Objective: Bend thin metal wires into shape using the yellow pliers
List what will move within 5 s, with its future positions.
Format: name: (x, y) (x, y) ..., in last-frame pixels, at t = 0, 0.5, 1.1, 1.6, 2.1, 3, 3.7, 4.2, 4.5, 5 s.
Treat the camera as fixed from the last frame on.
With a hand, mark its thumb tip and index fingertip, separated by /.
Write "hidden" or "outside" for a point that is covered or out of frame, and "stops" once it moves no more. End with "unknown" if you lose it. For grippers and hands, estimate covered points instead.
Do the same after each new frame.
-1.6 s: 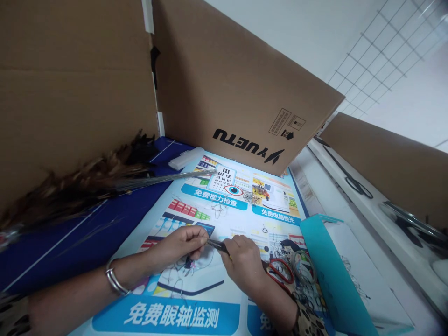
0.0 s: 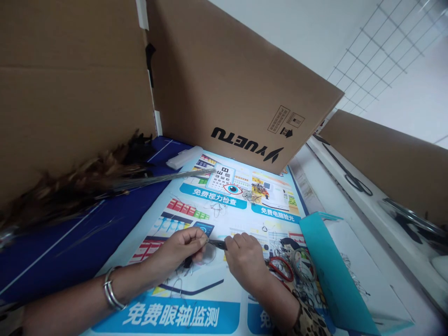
yellow-and-black pliers: (223, 245) (228, 244) (230, 243) (230, 242) (232, 241) (232, 244) (228, 248) stops
right hand: (229, 246)/(228, 247) (224, 247)/(226, 246) (229, 244)/(228, 240) (230, 243)/(229, 241) (230, 244)/(230, 240) (228, 246)/(229, 242) (224, 251)/(227, 254) (222, 250)/(224, 255) (221, 251)/(225, 256) (222, 252)/(224, 252)

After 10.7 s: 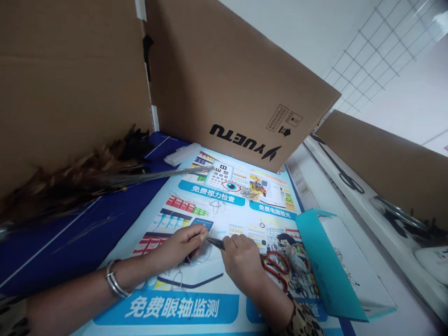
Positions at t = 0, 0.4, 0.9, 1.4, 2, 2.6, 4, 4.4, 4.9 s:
thin bent metal wire: (206, 243) (207, 242) (207, 242) (207, 242) (207, 242) (208, 241) (199, 240) (199, 241) (197, 229)
left hand: (210, 234)/(202, 245) (210, 234)/(203, 245) (210, 234)/(205, 244) (211, 234)/(204, 246) (211, 235)/(205, 246) (210, 232)/(203, 244) (202, 225)/(202, 232) (203, 227)/(202, 233) (202, 217)/(202, 221)
right hand: (223, 249)/(225, 247) (223, 249)/(226, 248) (224, 247)/(226, 245) (224, 247)/(226, 246) (224, 248)/(226, 247) (223, 246)/(226, 245) (202, 254)/(217, 246) (204, 255)/(219, 248) (203, 251)/(216, 245)

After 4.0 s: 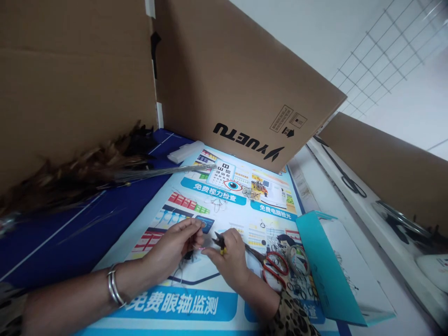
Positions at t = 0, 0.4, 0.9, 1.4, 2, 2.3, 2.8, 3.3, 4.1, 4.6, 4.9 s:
yellow-and-black pliers: (221, 243) (223, 244) (221, 244) (222, 241) (224, 240) (226, 241) (233, 239) (234, 236) (227, 243) stops
thin bent metal wire: (201, 238) (201, 239) (199, 226) (212, 234) (211, 235) (214, 236) (217, 242) (220, 248) (216, 245) stops
left hand: (203, 222)/(203, 229) (204, 224)/(204, 231) (204, 215)/(204, 219) (212, 222)/(212, 225) (210, 221)/(210, 227) (209, 222)/(209, 227) (211, 228)/(209, 231) (216, 239)/(217, 243) (214, 232)/(213, 238) stops
right hand: (203, 252)/(218, 245) (205, 253)/(220, 246) (205, 248)/(217, 243) (206, 245)/(219, 242) (209, 245)/(221, 240) (212, 244)/(224, 240) (219, 245)/(229, 238) (227, 237)/(230, 236) (222, 248)/(228, 253) (225, 247)/(231, 252) (225, 248)/(232, 253)

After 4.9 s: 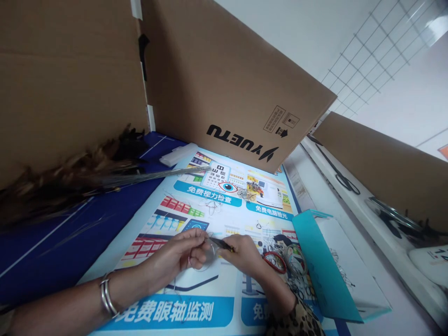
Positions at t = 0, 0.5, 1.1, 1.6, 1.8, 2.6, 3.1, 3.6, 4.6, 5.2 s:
right hand: (220, 251)/(227, 256) (220, 251)/(229, 256) (218, 253)/(229, 259) (218, 251)/(223, 258) (220, 247)/(224, 254) (214, 251)/(215, 257) (218, 245)/(217, 252) (217, 245)/(219, 253) (213, 243)/(221, 252) (212, 245)/(211, 248)

